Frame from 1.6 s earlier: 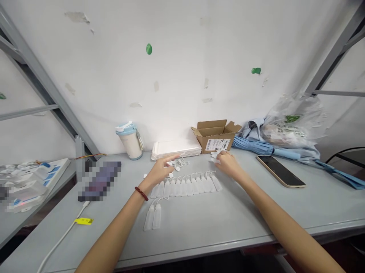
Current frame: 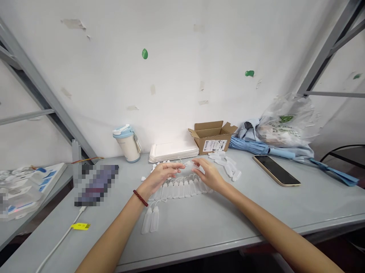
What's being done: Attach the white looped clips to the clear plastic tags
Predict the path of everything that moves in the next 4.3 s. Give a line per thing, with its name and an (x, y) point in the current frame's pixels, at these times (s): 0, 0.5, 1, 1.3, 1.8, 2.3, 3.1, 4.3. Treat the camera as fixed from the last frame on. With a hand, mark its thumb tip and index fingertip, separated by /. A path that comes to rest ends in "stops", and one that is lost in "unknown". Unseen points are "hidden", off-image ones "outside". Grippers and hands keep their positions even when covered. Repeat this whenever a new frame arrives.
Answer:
clear plastic tag: (190, 165) (189, 167) (187, 169) (187, 170) (187, 169) (188, 171) stops
left hand: (179, 170)/(185, 166) (180, 171)/(185, 167) (182, 170)/(183, 168) (183, 169)/(181, 169) (183, 169)/(184, 167) (184, 170)/(185, 168) (188, 172)/(186, 175) (191, 179)/(193, 168)
right hand: (193, 168)/(190, 162) (192, 172)/(185, 165) (191, 174)/(183, 169) (191, 174)/(182, 170) (191, 173)/(184, 168) (190, 175)/(186, 167) (188, 175)/(183, 169) (191, 168)/(184, 166)

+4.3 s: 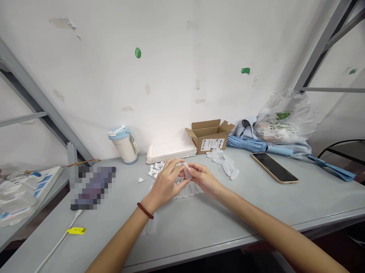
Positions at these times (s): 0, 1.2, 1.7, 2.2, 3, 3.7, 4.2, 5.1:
clear plastic tag: (187, 172) (159, 222) stops
white looped clip: (184, 162) (162, 206) stops
left hand: (188, 179)/(190, 167) (150, 231)/(160, 211) (150, 231)/(161, 213) (170, 180)/(171, 179) (161, 174)/(173, 171) (165, 170)/(171, 161) (171, 165)/(172, 158) (172, 161)/(171, 159)
right hand: (187, 168)/(181, 166) (167, 231)/(167, 219) (165, 237)/(167, 222) (185, 182)/(184, 184) (222, 158)/(217, 158) (219, 158)/(216, 158) (218, 159)/(214, 157) (215, 160)/(211, 157)

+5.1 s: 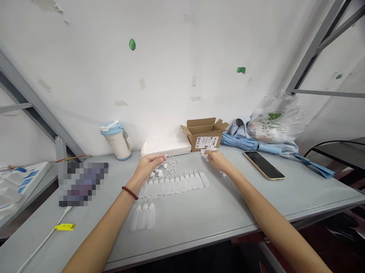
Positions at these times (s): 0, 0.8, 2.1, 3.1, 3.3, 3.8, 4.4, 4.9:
clear plastic tag: (205, 154) (186, 158) (181, 167) (181, 167) (181, 168) (181, 168) (181, 172) (167, 198)
white looped clip: (167, 158) (170, 160) (178, 163) (176, 161) (177, 162) (175, 159) (184, 164) (170, 184)
left hand: (165, 158)/(165, 156) (171, 160)/(168, 159) (178, 166)/(179, 164) (179, 165)/(179, 167) (180, 166)/(179, 168) (178, 166)/(180, 167) (184, 178)/(188, 164) (167, 206)/(171, 186)
right hand: (209, 157)/(205, 154) (190, 160)/(193, 161) (180, 172)/(177, 162) (181, 171)/(180, 164) (180, 174)/(179, 166) (180, 173)/(178, 164) (180, 169)/(180, 165) (172, 190)/(172, 191)

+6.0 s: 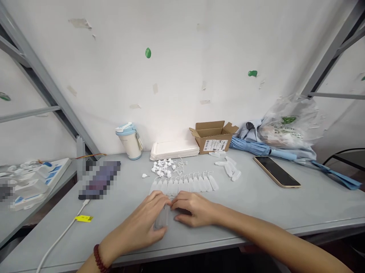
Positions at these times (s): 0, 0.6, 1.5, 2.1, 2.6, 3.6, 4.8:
clear plastic tag: hidden hidden (218, 162) (184, 174) (185, 176) (189, 175) (189, 180)
white looped clip: hidden hidden (176, 170) (178, 170) (183, 172) (187, 163) (189, 168)
left hand: (162, 226)/(175, 206) (172, 211)/(177, 197) (171, 172)/(180, 172) (179, 171)/(181, 168) (184, 175)/(187, 171) (186, 177)/(191, 173) (189, 186)/(191, 173)
right hand: (177, 220)/(171, 214) (179, 207)/(175, 207) (226, 165)/(218, 164) (189, 178)/(185, 172) (186, 181)/(183, 172) (188, 172)/(186, 170) (188, 174)/(187, 176)

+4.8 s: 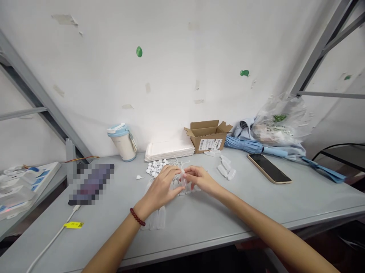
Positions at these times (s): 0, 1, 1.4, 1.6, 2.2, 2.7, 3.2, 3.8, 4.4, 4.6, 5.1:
clear plastic tag: (184, 180) (166, 217) (166, 216) stops
white looped clip: (184, 168) (170, 202) (171, 200) (171, 200) (172, 199) stops
clear plastic tag: hidden hidden hidden hidden hidden hidden (209, 153) (207, 156) (205, 155) (186, 164) (184, 168)
white looped clip: hidden hidden hidden hidden hidden hidden hidden hidden (171, 164) (176, 166) (179, 171)
left hand: (183, 186)/(185, 173) (163, 227)/(171, 214) (163, 225)/(169, 213) (164, 225)/(169, 213) (177, 207)/(176, 200) (171, 173)/(176, 176) (169, 174)/(178, 174) (170, 176)/(179, 176) (171, 166)/(177, 161) (175, 169)/(182, 164) (180, 173)/(186, 166)
right hand: (182, 174)/(182, 176) (173, 215)/(176, 218) (173, 215)/(175, 216) (173, 215)/(175, 216) (175, 205)/(176, 208) (209, 158)/(207, 161) (212, 155)/(209, 155) (207, 159)/(207, 158) (203, 157)/(204, 156) (189, 169)/(192, 164) (187, 174)/(186, 166)

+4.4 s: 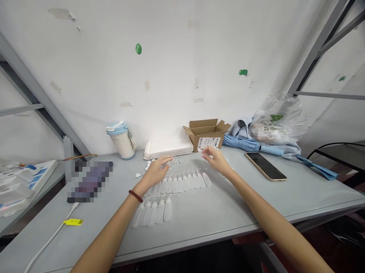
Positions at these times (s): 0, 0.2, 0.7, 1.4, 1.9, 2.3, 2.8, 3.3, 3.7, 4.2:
clear plastic tag: (204, 153) (185, 162) (183, 166) (185, 166) (186, 165) (185, 167) (183, 173) (183, 173) (184, 174) (185, 177)
white looped clip: (171, 162) (175, 164) (178, 168) (181, 167) (183, 166) (181, 163) (179, 166) (179, 164) (182, 168) (184, 169)
left hand: (170, 164)/(176, 159) (175, 167)/(181, 162) (179, 171)/(185, 164) (181, 172)/(186, 165) (179, 171)/(187, 167) (180, 169)/(185, 169) (182, 170)/(182, 175) (180, 170)/(182, 173) (182, 172)/(183, 168) (187, 183)/(188, 172)
right hand: (202, 155)/(203, 154) (188, 166)/(191, 162) (186, 171)/(185, 164) (186, 170)/(183, 164) (186, 169)/(185, 164) (184, 173)/(186, 166) (181, 179)/(184, 170) (182, 175)/(181, 169) (182, 171)/(188, 170) (182, 172)/(189, 173)

